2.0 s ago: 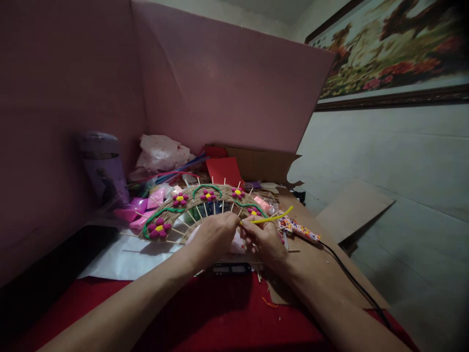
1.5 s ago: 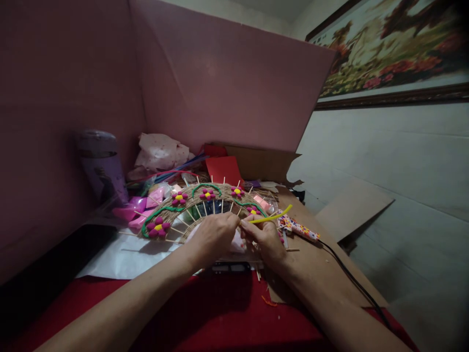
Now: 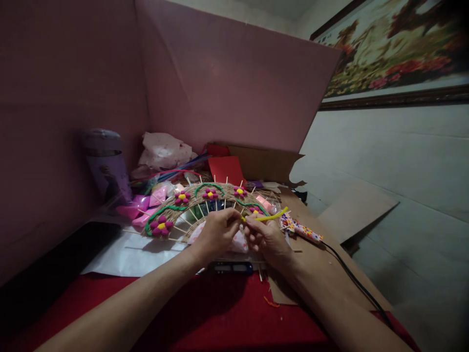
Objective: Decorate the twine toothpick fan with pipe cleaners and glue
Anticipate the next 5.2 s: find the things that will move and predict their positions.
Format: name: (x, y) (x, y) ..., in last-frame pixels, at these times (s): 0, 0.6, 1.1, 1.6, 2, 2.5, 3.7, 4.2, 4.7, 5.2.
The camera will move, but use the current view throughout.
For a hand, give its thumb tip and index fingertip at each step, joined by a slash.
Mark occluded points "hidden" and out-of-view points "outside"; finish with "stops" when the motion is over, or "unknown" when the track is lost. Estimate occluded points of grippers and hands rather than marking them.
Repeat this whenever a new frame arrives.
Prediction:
yellow pipe cleaner: (267, 218) (266, 217) (264, 218) (263, 217) (246, 219) (243, 217) (236, 216) (244, 226) (244, 223) (242, 218)
left hand: (239, 222)/(243, 226) (239, 222)/(242, 227) (241, 220)/(243, 225) (246, 218)/(245, 221) (242, 215)/(237, 223) (247, 213)/(242, 221) (238, 213)/(232, 218) (247, 224)/(242, 229) (246, 221)/(246, 221) (245, 218)/(244, 219)
right hand: (247, 217)/(248, 227) (246, 217)/(247, 228) (246, 217)/(246, 228) (248, 214)/(246, 225) (254, 229)/(247, 227) (247, 223)/(241, 220) (245, 225)/(239, 225) (246, 223)/(245, 229) (243, 226)/(243, 233) (244, 219)/(243, 228)

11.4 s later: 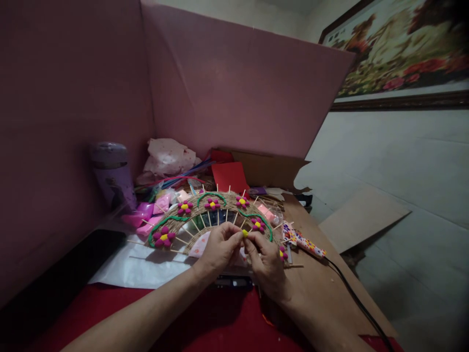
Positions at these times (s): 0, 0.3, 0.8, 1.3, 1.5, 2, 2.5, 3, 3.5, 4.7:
left hand: (248, 231)/(241, 237) (247, 234)/(246, 235) (244, 237)/(243, 241) (240, 239)/(243, 242) (240, 240)/(242, 245) (241, 232)/(238, 238) (244, 240)/(242, 245) (243, 233)/(241, 238) (239, 234)/(242, 237) (241, 237)/(244, 241)

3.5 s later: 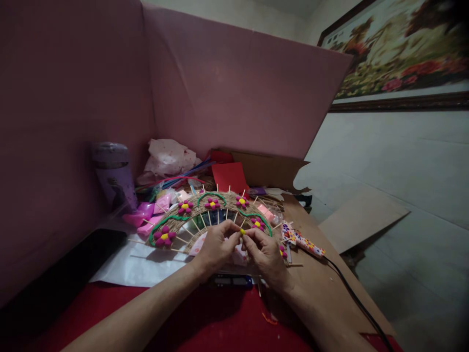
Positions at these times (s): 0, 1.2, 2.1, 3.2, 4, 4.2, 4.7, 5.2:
left hand: (240, 234)/(242, 237) (241, 236)/(243, 240) (239, 241)/(241, 244) (245, 233)/(243, 236) (246, 229)/(244, 236) (247, 231)/(245, 239) (248, 238)/(247, 245) (249, 236)/(245, 246)
right hand: (244, 236)/(242, 242) (244, 238)/(242, 244) (243, 242)/(240, 247) (250, 234)/(246, 239) (250, 236)/(248, 241) (251, 233)/(250, 234) (250, 237)/(252, 240) (246, 238)/(250, 241)

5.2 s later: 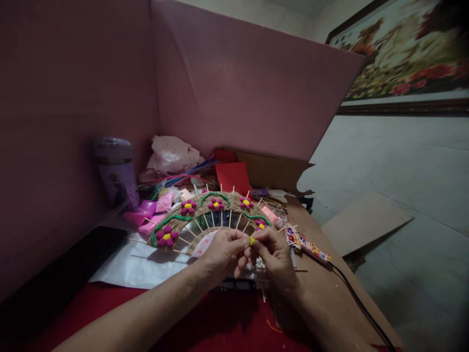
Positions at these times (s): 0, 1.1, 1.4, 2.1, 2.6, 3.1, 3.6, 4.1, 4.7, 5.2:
left hand: (255, 239)/(251, 250) (253, 234)/(248, 240) (252, 233)/(247, 240) (253, 235)/(247, 242) (251, 236)/(247, 243) (249, 239)/(251, 245) (246, 237)/(249, 242) (245, 239)/(247, 247) (239, 249)/(240, 256) (242, 249)/(242, 255)
right hand: (252, 241)/(256, 244) (251, 238)/(250, 239) (250, 239)/(250, 241) (250, 238)/(249, 241) (250, 240)/(250, 244) (250, 240)/(249, 243) (250, 240)/(246, 241) (250, 240)/(244, 243) (249, 248)/(250, 257) (250, 246)/(250, 256)

